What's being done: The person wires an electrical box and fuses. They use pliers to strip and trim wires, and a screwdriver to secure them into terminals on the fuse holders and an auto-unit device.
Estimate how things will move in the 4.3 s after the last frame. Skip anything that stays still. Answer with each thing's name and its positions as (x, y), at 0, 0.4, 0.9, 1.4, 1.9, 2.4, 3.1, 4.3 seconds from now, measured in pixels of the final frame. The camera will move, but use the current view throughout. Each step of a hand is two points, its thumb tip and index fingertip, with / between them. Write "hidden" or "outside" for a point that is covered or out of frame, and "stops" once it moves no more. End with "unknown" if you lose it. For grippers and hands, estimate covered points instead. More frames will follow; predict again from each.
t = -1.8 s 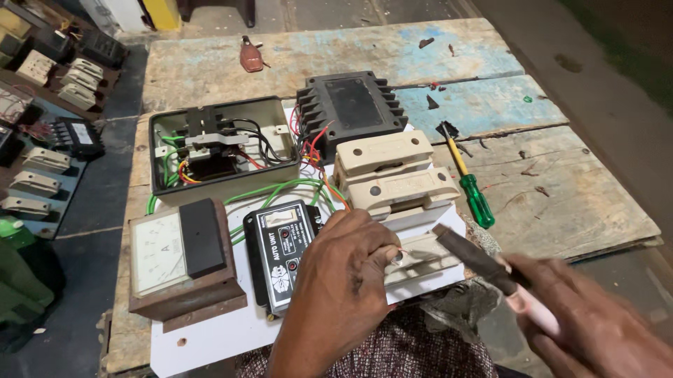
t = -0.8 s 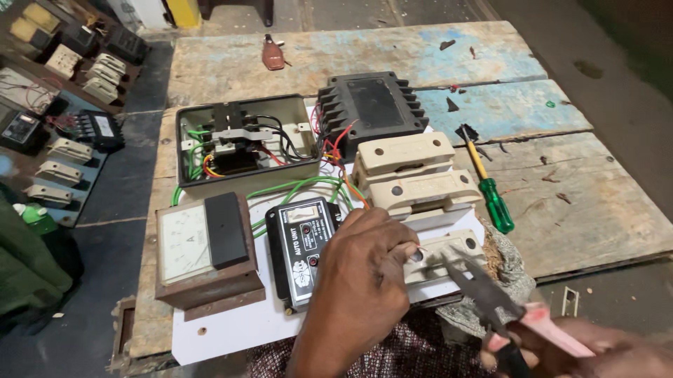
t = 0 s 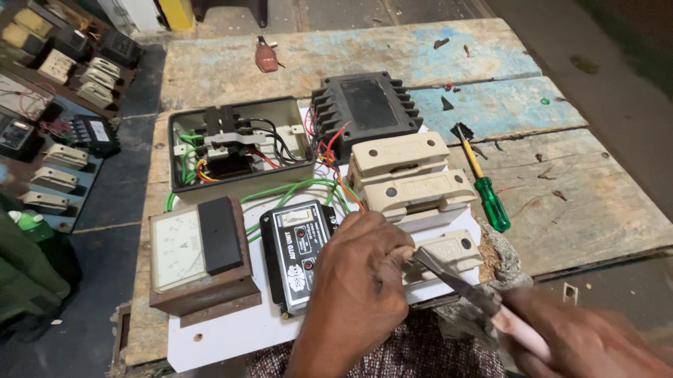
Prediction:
pink-handled pliers: (490, 305) (509, 312) (511, 280) (491, 249) (486, 247) (505, 252) (479, 242) (480, 249)
thin red wire: (359, 204) (351, 196) (399, 224) stops
thin red wire: hidden hidden (345, 162) (401, 209) (405, 211) (391, 207) (397, 207) (398, 205)
left hand: (387, 257)/(410, 257) (396, 237)/(404, 217) (348, 155)/(353, 146) (390, 212)/(398, 207) (379, 217)/(397, 212) (377, 209)/(389, 204) (388, 205)/(395, 202) (384, 204)/(392, 205)
right hand: (510, 349)/(509, 310) (507, 300)/(476, 303) (525, 289)/(503, 270) (518, 282)/(519, 215) (516, 279)/(512, 217) (514, 297)/(493, 268) (501, 274)/(508, 217) (520, 290)/(514, 237)

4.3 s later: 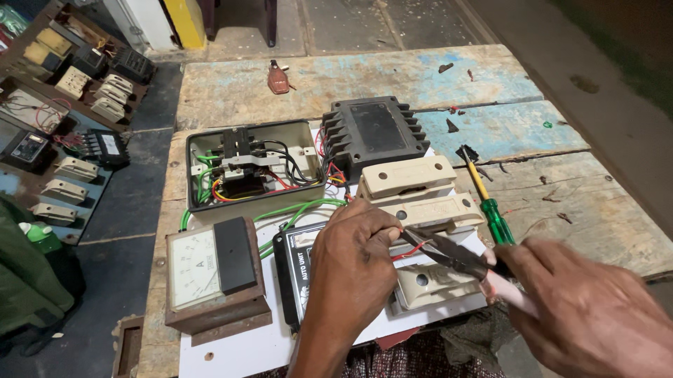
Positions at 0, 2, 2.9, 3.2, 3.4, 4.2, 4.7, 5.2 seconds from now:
pink-handled pliers: (484, 271) (524, 207) stops
green-handled screwdriver with yellow shaft: (488, 205) hidden (408, 249) (404, 242) (403, 258) (391, 248) (422, 249) (376, 250)
thin red wire: (408, 252) hidden hidden hidden hidden hidden hidden (355, 249)
thin red wire: (403, 231) (357, 219) (353, 223) (352, 222) (350, 229) (347, 228) (349, 221) (348, 221)
left hand: (389, 230)/(397, 230) (362, 234)/(362, 231) (353, 250)/(355, 241) (353, 257)/(354, 243) (341, 246)/(348, 231) (356, 280)/(355, 250) (354, 268)/(360, 252) (354, 258)/(354, 252)

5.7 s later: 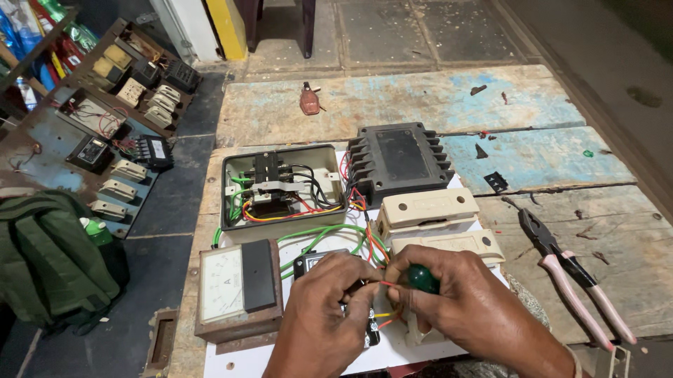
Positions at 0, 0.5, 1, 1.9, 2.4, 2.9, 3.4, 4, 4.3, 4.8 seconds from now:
green-handled screwdriver with yellow shaft: (423, 278) (422, 277) (421, 279) (427, 279) (493, 240) (436, 245) (429, 248) (425, 251) (416, 266) (422, 263)
thin red wire: (371, 254) (370, 255) (369, 253) (368, 266) (361, 255) stops
left hand: (372, 289)/(374, 281) (374, 286)/(368, 286) (374, 291)/(371, 285) (344, 270)/(350, 248) (342, 280)/(351, 261) (341, 281)/(349, 263) stops
right hand: (387, 293)/(389, 292) (391, 290)/(392, 289) (395, 294)/(395, 295) (396, 291)/(403, 296) (636, 128)/(571, 198) (536, 153)/(493, 206) (528, 153)/(486, 206) (511, 153)/(475, 208) (463, 164)/(443, 215) (500, 152)/(445, 228)

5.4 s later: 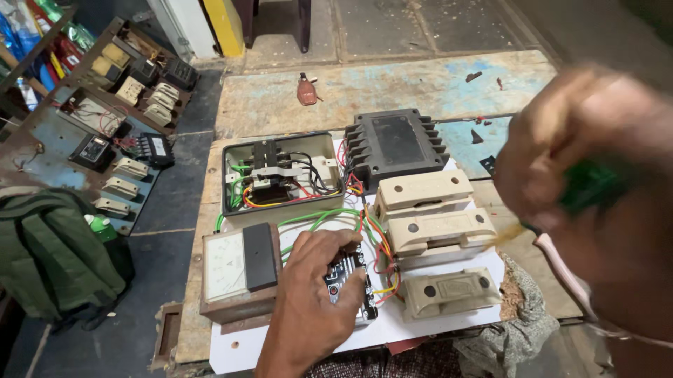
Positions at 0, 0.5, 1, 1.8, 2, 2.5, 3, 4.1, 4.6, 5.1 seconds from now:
green-handled screwdriver with yellow shaft: (552, 210) (465, 274) (466, 271) (462, 264) (462, 263) (465, 265) (467, 263) (463, 262) stops
thin red wire: (360, 228) (371, 218) (370, 222) (372, 236) (372, 234) (378, 231) stops
left hand: (359, 274)/(355, 238) (373, 254)/(370, 234) (362, 266)/(370, 244) (353, 274)/(374, 260) (354, 273)/(373, 260) (350, 245)/(361, 241) stops
right hand: (545, 138)/(513, 188) (398, 270)/(390, 241) (404, 278)/(392, 253) (405, 275)/(397, 259) (406, 280)/(398, 257) (410, 282)/(401, 263) (410, 283)/(403, 267) (406, 287)/(399, 264) stops

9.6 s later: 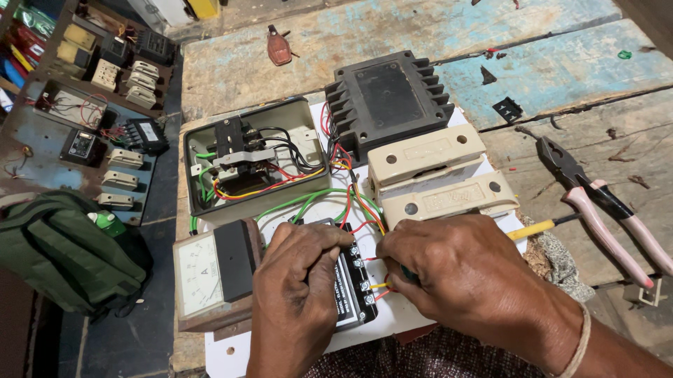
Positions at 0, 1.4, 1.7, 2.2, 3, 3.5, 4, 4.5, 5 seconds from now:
green-handled screwdriver with yellow shaft: (463, 252) (459, 257) (457, 258) (462, 256) (414, 244) (406, 251) (403, 253) (348, 270) (338, 244)
thin red wire: (371, 258) (363, 264) (360, 266) (359, 267) (365, 271) stops
left hand: (329, 253)/(346, 244) (327, 254)/(367, 210) (328, 259)/(371, 210) (338, 250)/(372, 230) (335, 254)/(367, 233) stops
right hand: (387, 278)/(387, 258) (397, 282)/(383, 258) (400, 282)/(383, 259) (386, 275)/(388, 259) (561, 90)/(510, 199) (543, 108)/(493, 210) (536, 112)/(486, 214) (402, 190)/(398, 189) (324, 248)/(302, 162)

